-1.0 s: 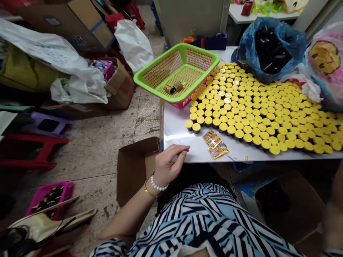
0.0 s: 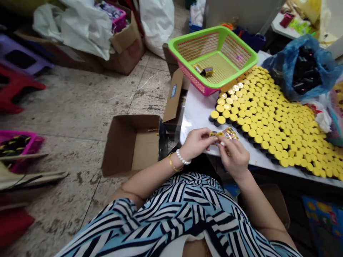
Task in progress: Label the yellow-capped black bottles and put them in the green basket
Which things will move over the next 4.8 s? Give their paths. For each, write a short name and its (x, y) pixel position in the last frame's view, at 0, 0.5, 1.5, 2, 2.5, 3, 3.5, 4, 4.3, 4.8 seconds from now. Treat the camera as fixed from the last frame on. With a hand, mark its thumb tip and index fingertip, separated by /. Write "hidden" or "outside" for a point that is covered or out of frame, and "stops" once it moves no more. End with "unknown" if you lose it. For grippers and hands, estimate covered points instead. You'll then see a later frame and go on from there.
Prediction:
yellow-capped black bottle: (220, 121) (220, 121) (220, 121) (220, 121) (220, 121) (219, 124) (211, 137) (206, 143) (206, 146) (198, 146)
yellow printed label sleeve: (216, 135) (222, 136) (205, 139) (201, 142) (191, 142) (195, 140) (197, 138) (195, 139) (194, 140) (193, 144)
left hand: (221, 137)/(217, 140) (221, 139)/(220, 134) (200, 142)/(199, 142) (198, 144)/(198, 140) (191, 142)/(191, 144) (193, 141)/(193, 142) (195, 138)/(195, 139) (194, 136)/(192, 138) (193, 136)/(191, 138) (199, 155)/(201, 139)
right hand: (223, 147)/(223, 136) (225, 144)/(229, 140) (208, 142)/(204, 150) (202, 144)/(202, 153) (206, 138)/(209, 134) (218, 127)/(225, 120) (212, 138)/(212, 132) (206, 148)/(210, 140) (204, 153)/(209, 143) (203, 154)/(204, 142)

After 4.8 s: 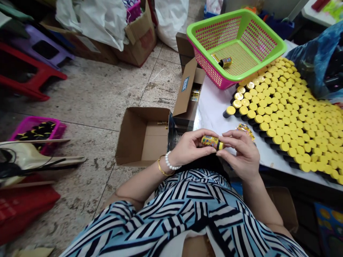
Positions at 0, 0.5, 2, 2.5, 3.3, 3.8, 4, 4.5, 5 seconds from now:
yellow-capped black bottle: (213, 143) (220, 140) (224, 141) (223, 139) (242, 61) (245, 63) stops
yellow-capped black bottle: (229, 111) (229, 111) (229, 111) (229, 111) (229, 111) (227, 111) (222, 124) (221, 128) (220, 129)
yellow printed label sleeve: (210, 141) (217, 139) (224, 139) (221, 137) (241, 60) (246, 63) stops
yellow printed label sleeve: hidden hidden hidden hidden hidden hidden hidden (243, 129) (229, 145)
left hand: (216, 153)/(218, 136) (227, 142)/(228, 135) (229, 134)/(225, 144) (230, 135)/(225, 144) (224, 85)/(214, 73) (225, 114)/(226, 103) (222, 129)/(226, 120) (220, 134)/(221, 120) (226, 151)/(223, 150)
right hand: (219, 152)/(222, 139) (224, 149)/(230, 138) (227, 149)/(230, 144) (227, 148)/(231, 136) (249, 51)/(255, 50) (231, 113)/(227, 110) (228, 127)/(222, 119) (240, 131)/(239, 131) (231, 156)/(230, 151)

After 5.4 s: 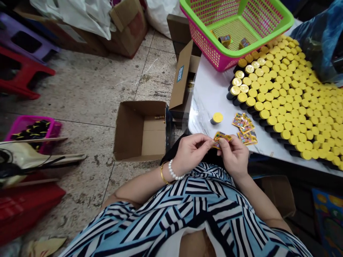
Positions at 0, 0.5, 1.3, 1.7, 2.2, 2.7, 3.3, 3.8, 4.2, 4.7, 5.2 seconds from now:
yellow-capped black bottle: (217, 119) (217, 119) (217, 119) (217, 119) (217, 119) (217, 119) (219, 130) (221, 133) (222, 133) (212, 135) (214, 130)
yellow printed label sleeve: (222, 138) (219, 138) (217, 137) (215, 140) (212, 138) (204, 134) (207, 129) (211, 129) (217, 132) (211, 135) (213, 130)
left hand: (214, 141)/(213, 142) (215, 137)/(212, 132) (207, 136)/(206, 137) (204, 139)/(203, 140) (205, 142)/(201, 141) (195, 130)/(196, 133) (202, 126)/(202, 129) (206, 124)/(205, 126) (205, 132)/(205, 120) (214, 142)/(216, 131) (219, 135)/(221, 125)
right hand: (222, 140)/(221, 146) (216, 143)/(221, 154) (220, 134)/(219, 145) (213, 138)/(212, 148) (206, 142)/(205, 143) (208, 132)/(208, 125) (222, 133)/(221, 121) (216, 139)/(222, 125) (216, 139)/(225, 127) (219, 144)/(220, 133) (218, 137)/(222, 126)

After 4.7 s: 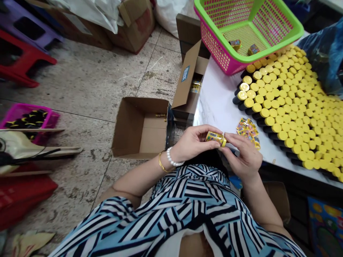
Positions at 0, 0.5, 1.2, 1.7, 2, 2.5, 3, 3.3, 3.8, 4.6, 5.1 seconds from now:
yellow-capped black bottle: (217, 138) (219, 133) (223, 140) (221, 139) (228, 133) (245, 48) stops
yellow printed label sleeve: (214, 138) (216, 133) (222, 140) (222, 138) (228, 133) (245, 46) stops
yellow printed label sleeve: hidden hidden hidden hidden hidden hidden hidden hidden (248, 133) (224, 137) (223, 139)
left hand: (221, 146)/(222, 135) (227, 139)/(228, 129) (224, 130)/(221, 136) (221, 123)/(218, 138) (220, 125)/(221, 127) (214, 135)/(215, 134) (230, 122)/(227, 118) (230, 134)/(229, 130) (232, 136)/(230, 136) (223, 132)/(220, 136) (220, 134)/(221, 137)
right hand: (223, 148)/(227, 137) (224, 141)/(228, 130) (226, 140)/(223, 133) (222, 141)/(222, 134) (225, 134)/(225, 118) (267, 71)/(265, 73) (246, 106)/(247, 103) (253, 114)/(252, 111) (249, 135)/(249, 138) (230, 135)/(230, 143) (230, 134)/(227, 144)

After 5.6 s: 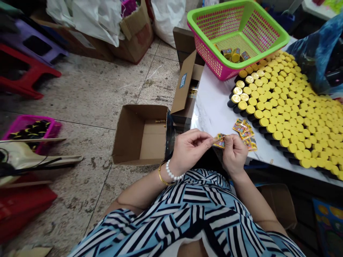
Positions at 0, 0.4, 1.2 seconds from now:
yellow printed label sleeve: (220, 141) (214, 140) (207, 140)
left hand: (215, 139)/(213, 140) (214, 143)/(213, 142) (204, 141)/(202, 141)
right hand: (226, 137)/(224, 145) (216, 143)/(215, 147) (237, 110)/(247, 105)

